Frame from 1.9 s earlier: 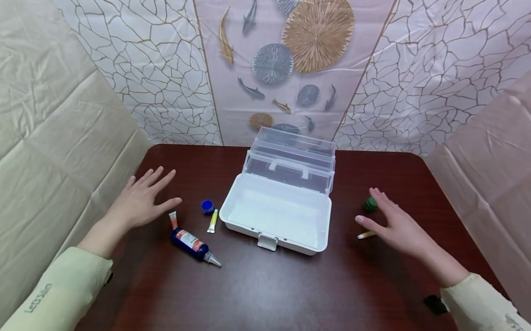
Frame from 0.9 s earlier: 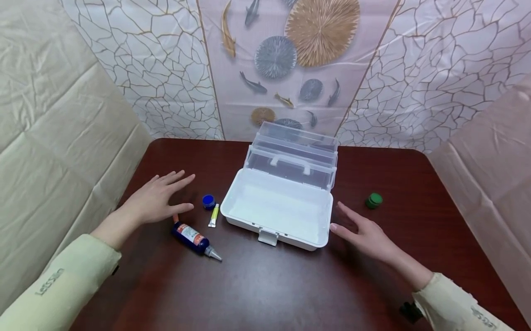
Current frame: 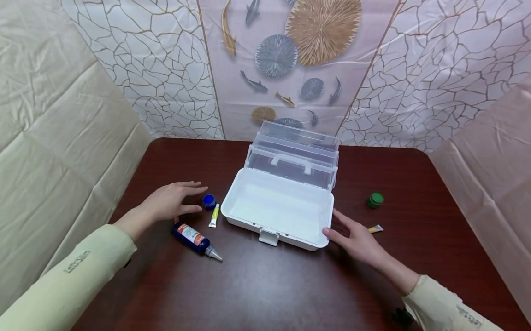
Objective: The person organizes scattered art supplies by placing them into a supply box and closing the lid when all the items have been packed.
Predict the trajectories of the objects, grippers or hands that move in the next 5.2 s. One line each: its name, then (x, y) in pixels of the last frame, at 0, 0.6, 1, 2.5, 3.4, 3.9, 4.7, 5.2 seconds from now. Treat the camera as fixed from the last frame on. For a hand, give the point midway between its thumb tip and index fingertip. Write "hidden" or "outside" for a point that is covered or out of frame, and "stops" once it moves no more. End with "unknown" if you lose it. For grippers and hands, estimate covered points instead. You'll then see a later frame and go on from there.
small blue paint pot: (209, 201) (209, 201) (209, 201) (208, 196) (224, 172) (248, 159) (270, 147) (280, 142)
left hand: (210, 198) (214, 199) (216, 200) (217, 195) (231, 171) (255, 161) (276, 149) (285, 145)

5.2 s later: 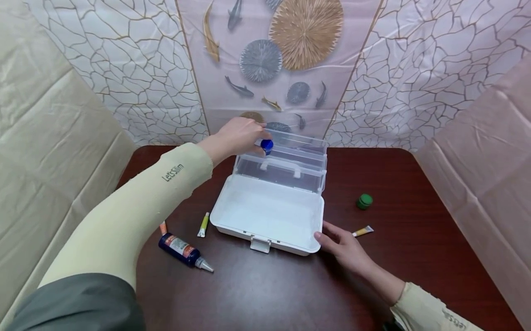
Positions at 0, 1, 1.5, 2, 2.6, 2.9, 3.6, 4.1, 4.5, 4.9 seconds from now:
left hand: (273, 149) (278, 153) (279, 153) (279, 151) (255, 147) (236, 154) (204, 173) (185, 194) (178, 203) (174, 211)

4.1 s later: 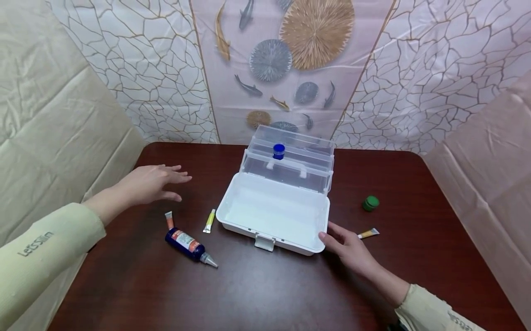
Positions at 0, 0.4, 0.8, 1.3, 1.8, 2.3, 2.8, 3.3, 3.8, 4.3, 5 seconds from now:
orange-red paint tube: (169, 220) (169, 220) (169, 220) (169, 220) (169, 220) (169, 220) (170, 224) (172, 224) (175, 223) (177, 222) (181, 212)
left hand: (193, 190) (186, 199) (182, 207) (176, 212) (175, 217) (179, 220) (179, 221) (179, 221) (180, 219) (181, 219) (184, 209)

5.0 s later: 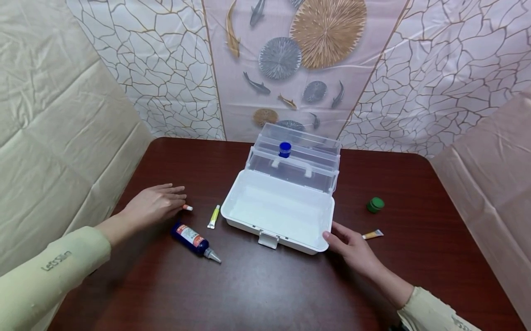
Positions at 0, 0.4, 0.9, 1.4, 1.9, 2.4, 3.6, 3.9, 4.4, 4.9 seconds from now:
orange-red paint tube: (187, 208) (201, 190) (226, 178) (250, 174) (263, 176) stops
left hand: (190, 205) (204, 188) (229, 175) (254, 173) (265, 175) (264, 178) (268, 182) (266, 179) (245, 176) (218, 181)

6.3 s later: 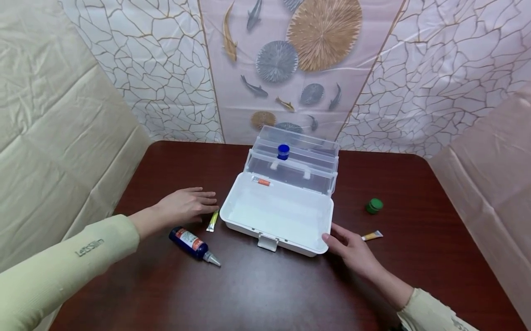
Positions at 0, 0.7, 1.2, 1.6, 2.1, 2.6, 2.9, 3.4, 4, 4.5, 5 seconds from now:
lemon yellow paint tube: (213, 220) (212, 221) (213, 223) (214, 223) (214, 223) (215, 223) (215, 222) (215, 220) (211, 203) (222, 189) (251, 182)
left hand: (215, 214) (219, 217) (220, 218) (222, 218) (220, 217) (218, 216) (217, 215) (214, 213) (210, 197) (221, 183) (248, 176)

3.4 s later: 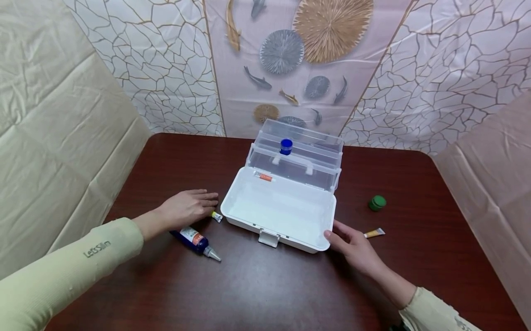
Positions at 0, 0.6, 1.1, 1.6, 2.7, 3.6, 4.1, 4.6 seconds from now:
orange-red paint tube: (265, 177) (265, 177) (265, 177) (265, 177) hidden hidden hidden (278, 171)
lemon yellow paint tube: (216, 215) (212, 198) (223, 184) (253, 177) (290, 182) (293, 186) (291, 184) (289, 184)
left hand: (215, 208) (211, 193) (222, 178) (250, 172) (286, 180) (288, 182) (289, 186) (280, 181)

